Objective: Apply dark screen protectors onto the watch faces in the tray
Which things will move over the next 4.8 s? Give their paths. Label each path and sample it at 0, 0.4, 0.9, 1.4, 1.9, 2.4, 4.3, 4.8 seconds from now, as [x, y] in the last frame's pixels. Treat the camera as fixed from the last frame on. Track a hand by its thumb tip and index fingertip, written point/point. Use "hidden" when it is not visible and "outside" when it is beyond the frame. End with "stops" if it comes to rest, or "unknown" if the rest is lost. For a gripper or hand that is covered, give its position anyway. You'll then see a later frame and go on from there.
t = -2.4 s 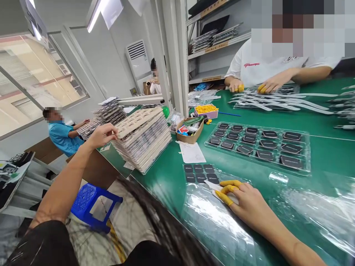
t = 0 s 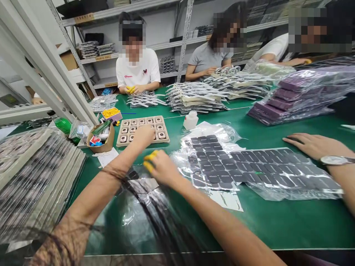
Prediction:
white wiping cloth: [146, 185] [146, 185] [146, 185] [146, 185] [175, 157] [143, 170] [169, 154] [169, 154]
pink smartwatch body: [161, 135] [161, 134] [142, 156] [133, 170] [137, 165] [135, 169] [122, 158] [131, 163]
left hand: [150, 135]/[150, 137] [164, 136]/[161, 134] [148, 153]/[147, 157] [138, 168]/[138, 167] [142, 174]/[140, 160] [143, 179]/[143, 165] [128, 166]/[125, 153] [138, 170]/[133, 159]
right hand: [147, 161]/[145, 161] [158, 157]/[151, 158] [154, 157]/[149, 148] [147, 170]/[149, 174] [168, 153]/[169, 157] [140, 165]/[140, 165] [136, 176]/[133, 167] [145, 169]/[143, 168]

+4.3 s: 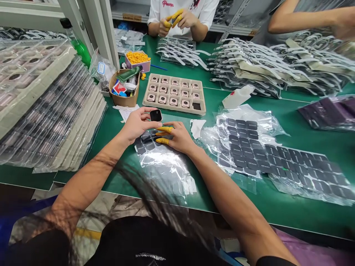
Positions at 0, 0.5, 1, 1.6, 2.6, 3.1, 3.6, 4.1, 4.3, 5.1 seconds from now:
pink smartwatch body: [156, 115] [165, 125] [157, 119] [157, 122] [174, 143] [174, 143] [174, 143] [174, 141] [173, 138] [209, 96]
dark screen protector: hidden hidden hidden hidden [176, 142] [175, 142] [175, 142] [174, 141] [173, 137] [209, 96]
left hand: [163, 126]/[157, 111] [172, 134]/[166, 121] [163, 125]/[156, 116] [165, 129]/[159, 121] [176, 151]/[177, 140] [177, 151]/[177, 140] [175, 151]/[177, 140] [177, 150]/[176, 138] [179, 149]/[174, 135] [181, 111]/[182, 111]
right hand: [157, 139]/[156, 130] [170, 135]/[166, 133] [160, 144]/[156, 132] [160, 139]/[158, 139] [176, 139]/[180, 138] [174, 139]/[179, 138] [175, 138]/[178, 140] [180, 136]/[180, 127] [171, 150]/[166, 137] [204, 99]/[205, 97]

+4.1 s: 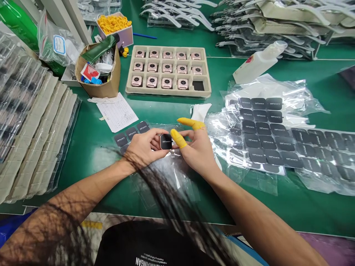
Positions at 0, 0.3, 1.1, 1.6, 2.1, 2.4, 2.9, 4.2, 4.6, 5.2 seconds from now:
white wiping cloth: [200, 112] [200, 112] [200, 112] [200, 112] [200, 112] [200, 112] [194, 116] [187, 118] stops
pink smartwatch body: [166, 141] [164, 137] [212, 71] [197, 86] stops
pink smartwatch body: [183, 84] [183, 84] [183, 84] [173, 103] [160, 129] [152, 123] [162, 130] [133, 108] [133, 139] [126, 164]
dark screen protector: [166, 141] [164, 136] [212, 71] [197, 86] stops
left hand: [171, 153]/[169, 137] [172, 152]/[166, 133] [173, 98]/[175, 98] unknown
right hand: [173, 134]/[174, 120] [164, 153]/[156, 136] [205, 76]/[207, 73] [197, 108]/[201, 114] [167, 135]/[167, 123] [170, 139]/[169, 126] [194, 117]/[193, 117] [142, 144]/[136, 143] [145, 142]/[139, 144] [137, 146]/[133, 136]

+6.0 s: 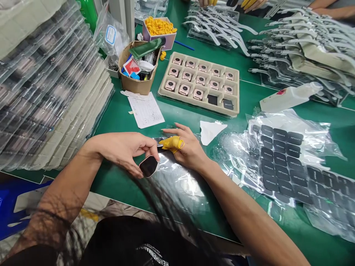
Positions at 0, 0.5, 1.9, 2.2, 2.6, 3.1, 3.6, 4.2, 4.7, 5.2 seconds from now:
white wiping cloth: [211, 131] [211, 131] [211, 131] [211, 131] [211, 131] [211, 131] [211, 131] [211, 131] [206, 128] [181, 137]
pink smartwatch body: [149, 166] [174, 138] [185, 151] [185, 149] [184, 145] [243, 96] [214, 98] stops
pink smartwatch body: [198, 94] [198, 94] [198, 94] [198, 94] [198, 94] [198, 94] [194, 110] [187, 140] [185, 137] [184, 140]
dark screen protector: [159, 143] [205, 159] [188, 150] [186, 149] [184, 145] [243, 96] [214, 98] stops
left hand: [144, 175]/[157, 165] [173, 150]/[176, 133] [186, 159]/[191, 146] [186, 159]/[190, 144] [191, 157]/[186, 138] [193, 150]/[205, 143] [200, 92]/[201, 94] [206, 149]/[189, 141] [192, 152]/[187, 132] [191, 152]/[186, 133]
right hand: [171, 144]/[161, 147] [210, 152]/[210, 151] [191, 146]/[193, 146] [196, 143]/[200, 134] [187, 155]/[183, 135] [226, 100]/[231, 94] [231, 111]/[229, 116] [211, 151]/[206, 154] [204, 132]/[202, 132] [197, 134]/[193, 136]

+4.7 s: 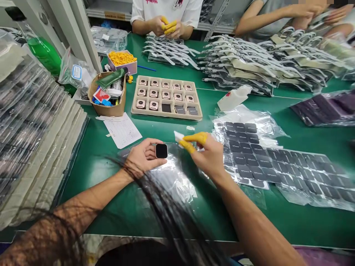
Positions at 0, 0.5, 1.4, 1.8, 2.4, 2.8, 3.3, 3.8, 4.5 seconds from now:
white wiping cloth: [180, 137] [160, 150] [191, 140] stops
pink smartwatch body: [161, 151] [161, 153] [139, 129] [140, 131] [141, 131] [138, 128] [164, 154] [168, 163] [168, 164]
dark screen protector: hidden hidden hidden hidden hidden hidden [179, 160] [170, 163] [169, 164]
left hand: [170, 164]/[162, 145] [169, 164]/[162, 146] [148, 139]/[137, 125] [149, 140]/[138, 126] [150, 141]/[140, 126] [149, 138]/[137, 125] [168, 166]/[164, 147] [172, 175]/[170, 157] [172, 176]/[170, 159]
right hand: [177, 142]/[177, 142] [172, 145]/[170, 147] [139, 165]/[132, 173] [136, 166]/[129, 168] [142, 162]/[130, 169] [141, 166]/[134, 169] [180, 159]/[183, 155] [172, 156]/[171, 159] [170, 162]/[171, 158]

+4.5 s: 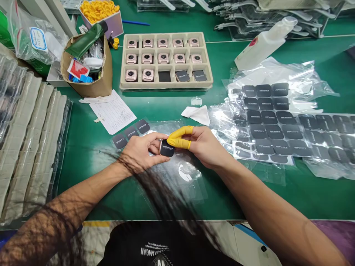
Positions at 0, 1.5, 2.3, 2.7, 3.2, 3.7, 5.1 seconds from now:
white wiping cloth: [197, 115] [197, 115] [197, 115] [197, 115] [193, 113] [168, 122] [180, 106]
pink smartwatch body: [166, 148] hidden [162, 77] stops
pink smartwatch body: [148, 75] [148, 75] [144, 75] [152, 149] [147, 131] [152, 135] [129, 114]
dark screen protector: [167, 148] hidden [162, 77] stops
left hand: [171, 161]/[169, 141] [180, 170]/[188, 156] [149, 83]/[152, 85] [174, 161]/[164, 150] [162, 147]/[149, 123] [159, 150]/[155, 130] [137, 127]/[130, 109]

